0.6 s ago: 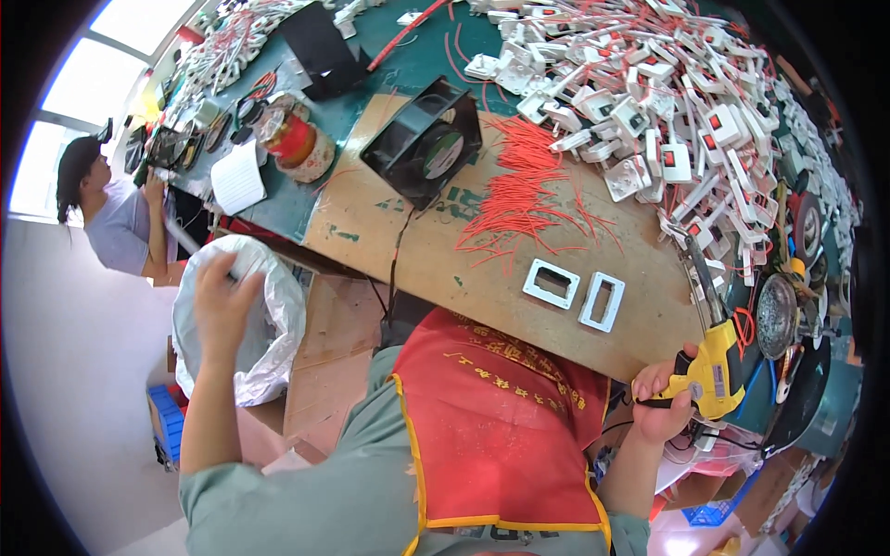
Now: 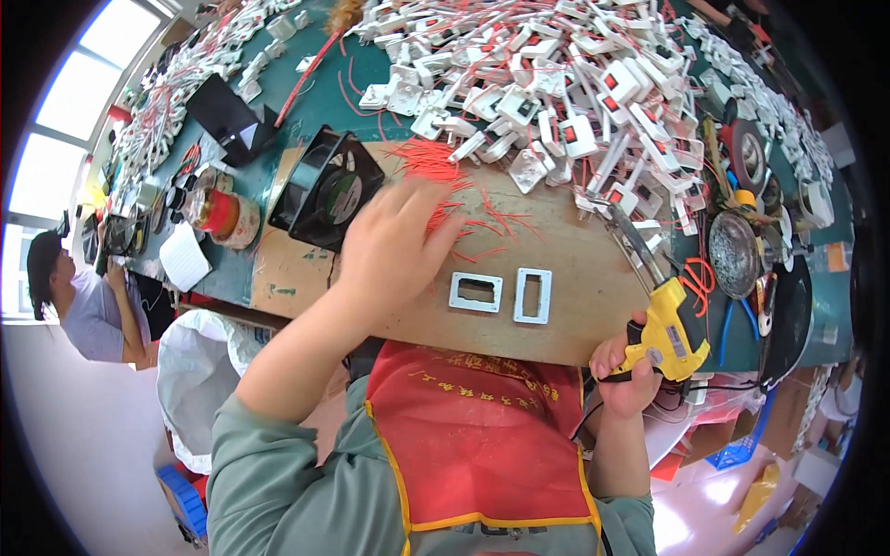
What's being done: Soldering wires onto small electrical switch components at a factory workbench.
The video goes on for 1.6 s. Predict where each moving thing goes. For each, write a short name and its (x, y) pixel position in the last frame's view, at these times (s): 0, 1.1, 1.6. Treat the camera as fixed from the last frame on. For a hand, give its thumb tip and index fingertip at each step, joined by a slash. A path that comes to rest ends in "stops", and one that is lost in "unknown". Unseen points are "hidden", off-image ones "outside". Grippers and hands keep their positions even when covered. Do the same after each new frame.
white plastic switch component: (501, 146) (511, 214) (518, 300)
left hand: (450, 222)/(439, 194) (495, 249)/(493, 236) (507, 324)/(514, 307)

